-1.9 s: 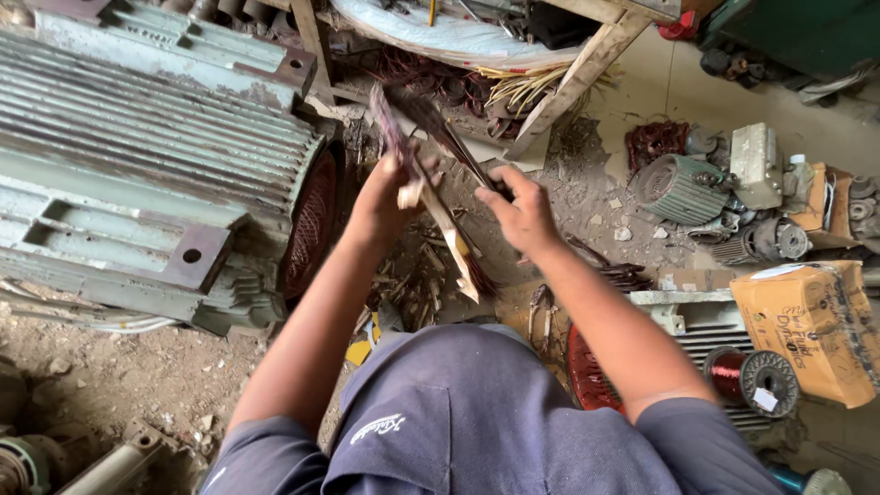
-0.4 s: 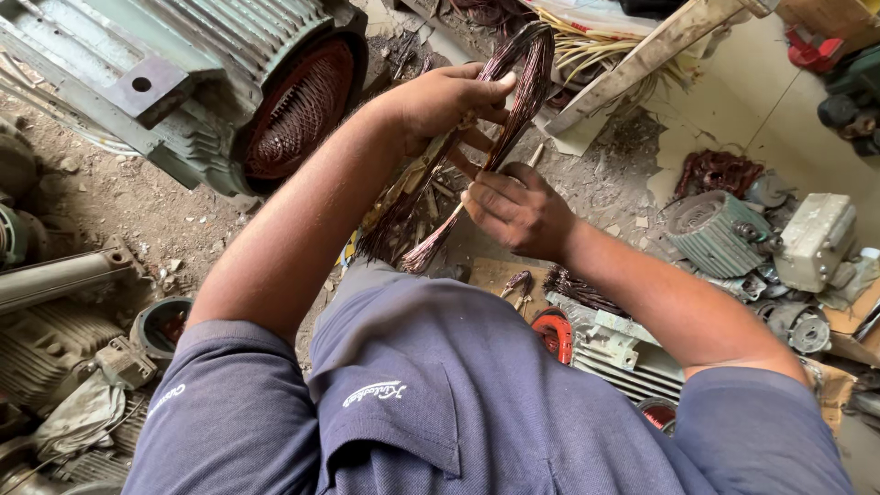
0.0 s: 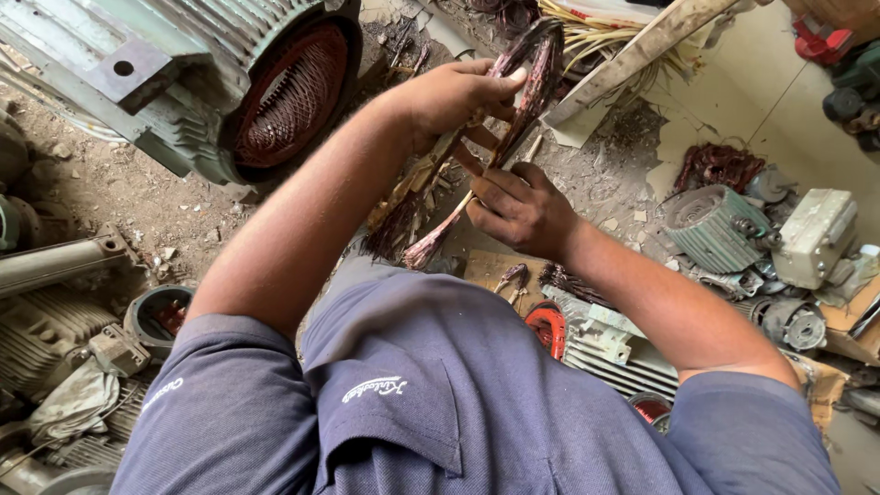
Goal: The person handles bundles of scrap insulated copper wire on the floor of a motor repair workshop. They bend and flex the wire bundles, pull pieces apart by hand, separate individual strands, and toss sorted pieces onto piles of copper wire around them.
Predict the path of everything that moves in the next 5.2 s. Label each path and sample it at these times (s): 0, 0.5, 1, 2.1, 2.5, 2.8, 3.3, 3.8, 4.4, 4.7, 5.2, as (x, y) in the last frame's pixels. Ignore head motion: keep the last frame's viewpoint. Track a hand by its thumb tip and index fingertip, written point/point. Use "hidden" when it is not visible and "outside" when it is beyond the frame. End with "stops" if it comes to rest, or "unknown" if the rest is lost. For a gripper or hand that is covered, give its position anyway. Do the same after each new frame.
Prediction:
dark copper wire bundle: (481, 140) (498, 121) (489, 95) (485, 101) (474, 96) (459, 71) (422, 52) (402, 97) (407, 107) (403, 116) (391, 135)
tan insulation paper strip: hidden hidden hidden hidden hidden hidden hidden hidden (418, 93) (413, 101) (410, 118)
left hand: (521, 75)/(522, 89) (537, 44)/(537, 62) (466, 35)/(482, 59) (438, 76)/(459, 82) (430, 77)/(455, 68) (430, 67)/(455, 53) (400, 18)/(393, 9) (394, 101)/(378, 84) (383, 108)/(361, 93) (378, 114)/(361, 95) (364, 136)/(348, 104)
right hand: (483, 213)/(476, 207) (517, 199)/(503, 190) (525, 190)/(523, 176) (516, 163)/(514, 149) (501, 140)/(496, 133) (505, 96)/(498, 90) (460, 56)/(464, 49) (436, 88)/(432, 73) (447, 119)/(452, 111) (445, 119)/(452, 119) (433, 140)/(440, 139)

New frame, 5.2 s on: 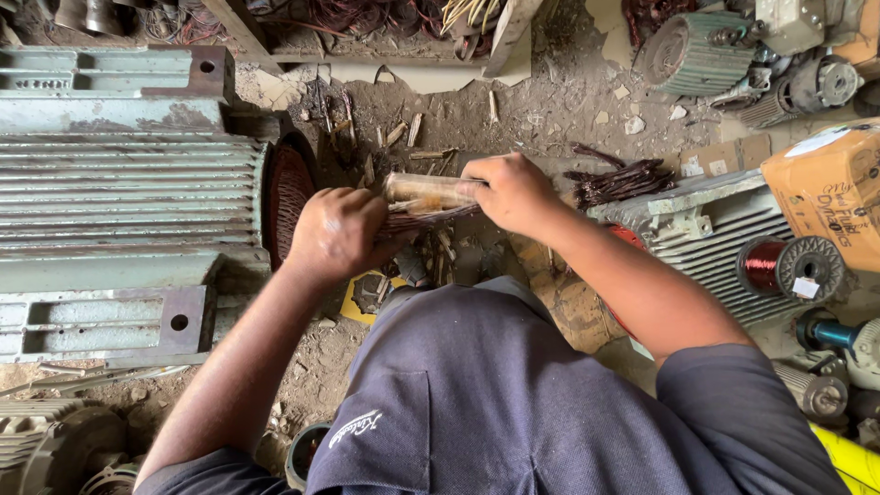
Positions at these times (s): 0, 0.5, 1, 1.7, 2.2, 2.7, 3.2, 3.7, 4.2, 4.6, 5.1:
dark copper wire bundle: (426, 217) (425, 212) (391, 206) (384, 189) (404, 184) (382, 158) (381, 161) (383, 180) (428, 164) (446, 176) (469, 150)
tan insulation paper strip: (426, 190) (496, 130) hidden hidden hidden hidden hidden hidden hidden hidden hidden
white insulation paper strip with orange tip: hidden (438, 178) (416, 162) (409, 148) (412, 155) (373, 122) (384, 126) (415, 140) (439, 162) (475, 181) (501, 182)
left hand: (411, 237)/(378, 220) (385, 259)/(374, 240) (356, 247)/(349, 237) (360, 233)/(355, 222) (382, 229)/(366, 214) (349, 217)/(339, 198) (348, 216)/(341, 203) (353, 226)/(366, 207) (397, 224)/(382, 199) (414, 222)/(400, 215) (430, 209)/(428, 192)
right hand: (459, 194)/(461, 188) (528, 137)/(520, 133) (491, 166)/(493, 160) (412, 216)/(409, 207) (418, 201)/(416, 198) (495, 163)/(493, 160) (445, 133)/(436, 80) (421, 153)/(431, 146) (468, 148)/(461, 137) (491, 191)/(485, 161) (527, 173)/(526, 161)

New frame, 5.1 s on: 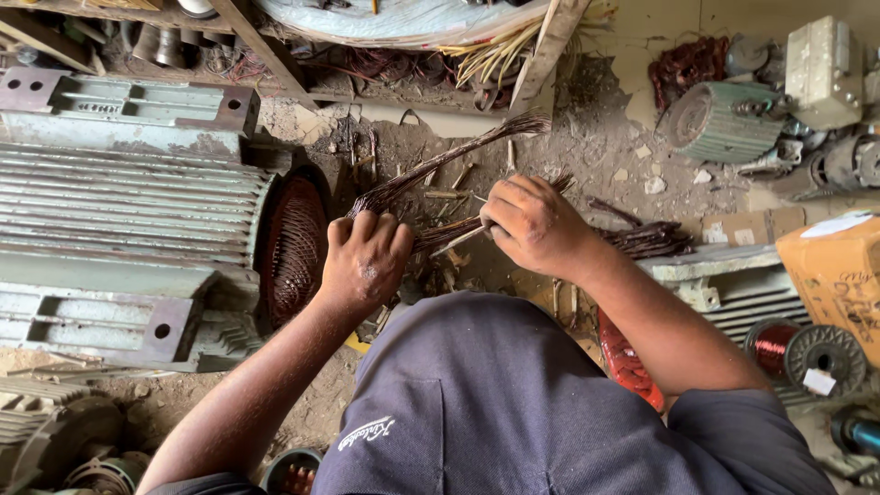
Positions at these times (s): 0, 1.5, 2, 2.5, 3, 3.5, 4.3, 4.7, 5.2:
dark copper wire bundle: (440, 202) (516, 271) (526, 289) (511, 280) (503, 279) (482, 267) (425, 230) (419, 225) (377, 162)
white insulation paper strip with orange tip: (467, 235) (557, 237) (573, 250) (536, 254) (521, 254) (500, 243) (462, 203) (457, 202) (476, 216)
left hand: (399, 253)/(398, 237) (503, 294)/(475, 304) (503, 298)/(493, 304) (496, 307)/(468, 320) (478, 297)/(449, 305) (449, 277)/(439, 291) (403, 235)/(401, 256) (401, 229)/(392, 253) (335, 183)/(329, 210)
right hand: (494, 229)/(492, 218) (545, 248)/(535, 241) (554, 269)/(551, 264) (570, 243)/(561, 238) (552, 242)/(547, 239) (532, 216)/(525, 223) (461, 196)/(453, 191) (458, 197)/(445, 191) (503, 203)/(486, 196)

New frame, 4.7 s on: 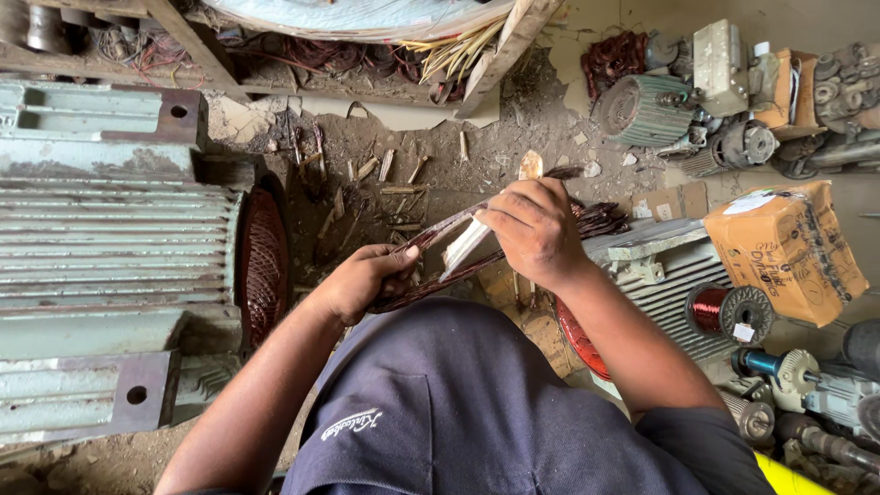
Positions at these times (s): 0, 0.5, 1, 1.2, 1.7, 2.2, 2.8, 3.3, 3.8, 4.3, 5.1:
dark copper wire bundle: (443, 247) (387, 182) (376, 194) (369, 192) (381, 189) (386, 181) (387, 180) (383, 212) (360, 206) (379, 247) (382, 260)
white insulation paper strip with orange tip: (488, 224) (500, 234) (505, 151) (431, 188) hidden hidden hidden hidden hidden hidden hidden
small cream insulation paper scrap: hidden (355, 180) (344, 197) (343, 202) (357, 202) (371, 200) (382, 206) (408, 148) (455, 193) hidden hidden
left hand: (415, 250)/(407, 275) (340, 207)/(338, 238) (326, 230)/(325, 261) (325, 236)/(328, 264) (336, 234)/(350, 262) (352, 235)/(364, 260) (358, 229)/(374, 248) (350, 237)/(363, 263) (351, 270)/(327, 270) (363, 276)/(343, 269) (358, 275)/(337, 292)
right hand: (490, 219)/(478, 215) (526, 220)/(511, 215) (501, 155)/(505, 155) (467, 169)/(481, 148) (370, 205)/(371, 196) (373, 196)/(378, 200) (386, 202)/(388, 199) (421, 162)/(414, 158) (462, 180)/(495, 120) (407, 221)/(379, 190) (426, 232)/(418, 238)

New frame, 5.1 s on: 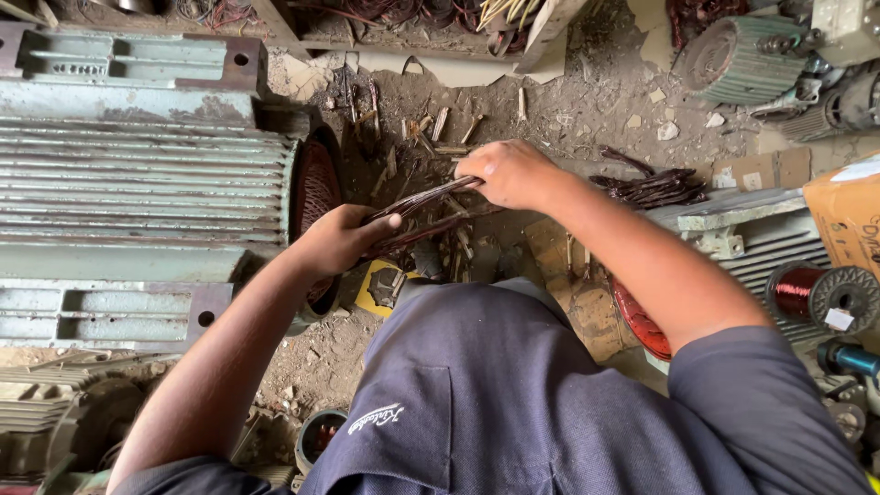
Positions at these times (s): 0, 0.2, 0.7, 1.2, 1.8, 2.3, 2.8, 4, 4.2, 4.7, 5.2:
dark copper wire bundle: (426, 209) (429, 211) (481, 205) (521, 218) (521, 210) (508, 234) (488, 225) (493, 261) (506, 255) (552, 242) (638, 203)
left hand: (401, 222)/(381, 239) (403, 237)/(383, 230) (485, 243)/(465, 220) (546, 255)/(519, 238) (542, 249)/(502, 227) (508, 251)/(483, 235) (463, 245)/(450, 206) (477, 265)/(464, 256) (495, 250)/(480, 240) (617, 229)/(632, 193) outside
right hand: (472, 183)/(464, 188) (486, 198)/(464, 189) (523, 205)/(512, 177) (575, 191)/(581, 189) (588, 172)/(591, 190) (559, 250)/(565, 231) (538, 244)/(543, 233) (522, 264)/(534, 260) (536, 257)/(554, 257) (579, 272)/(586, 268) (638, 194)/(637, 209)

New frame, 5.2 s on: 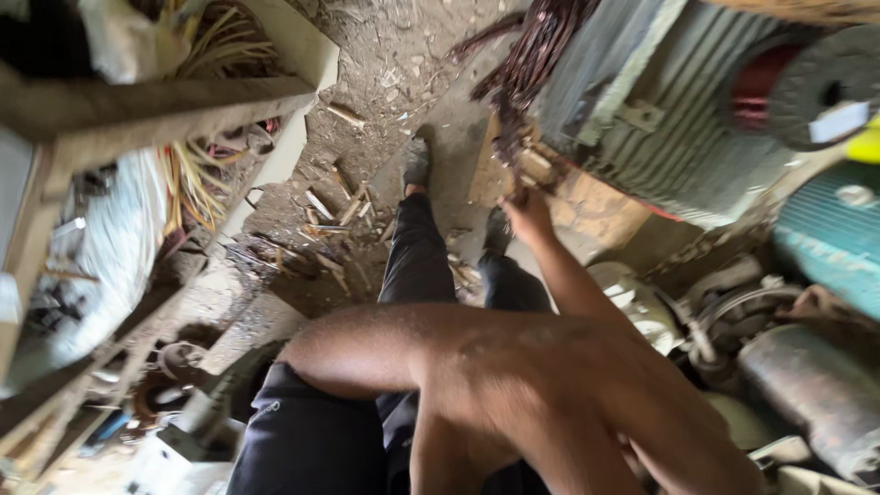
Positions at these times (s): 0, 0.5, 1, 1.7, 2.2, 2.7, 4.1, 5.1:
dark copper wire bundle: (512, 154) (546, 96) (528, 98) hidden hidden hidden hidden hidden
copper wire loop with paper insulation: (533, 164) (533, 164) (533, 164) (520, 164) (475, 239) (448, 412) outside (412, 473)
left hand: outside/(664, 480) (454, 115)/(470, 88) (461, 168)/(461, 172) (416, 173)/(417, 178) (443, 254)/(411, 204) (444, 458)/(413, 444) outside outside
right hand: (489, 191)/(506, 194) (513, 101)/(529, 109) (473, 163)/(490, 168) (522, 166)/(524, 148) (502, 243)/(490, 233) (468, 403)/(446, 416) outside (372, 484)/(371, 472)

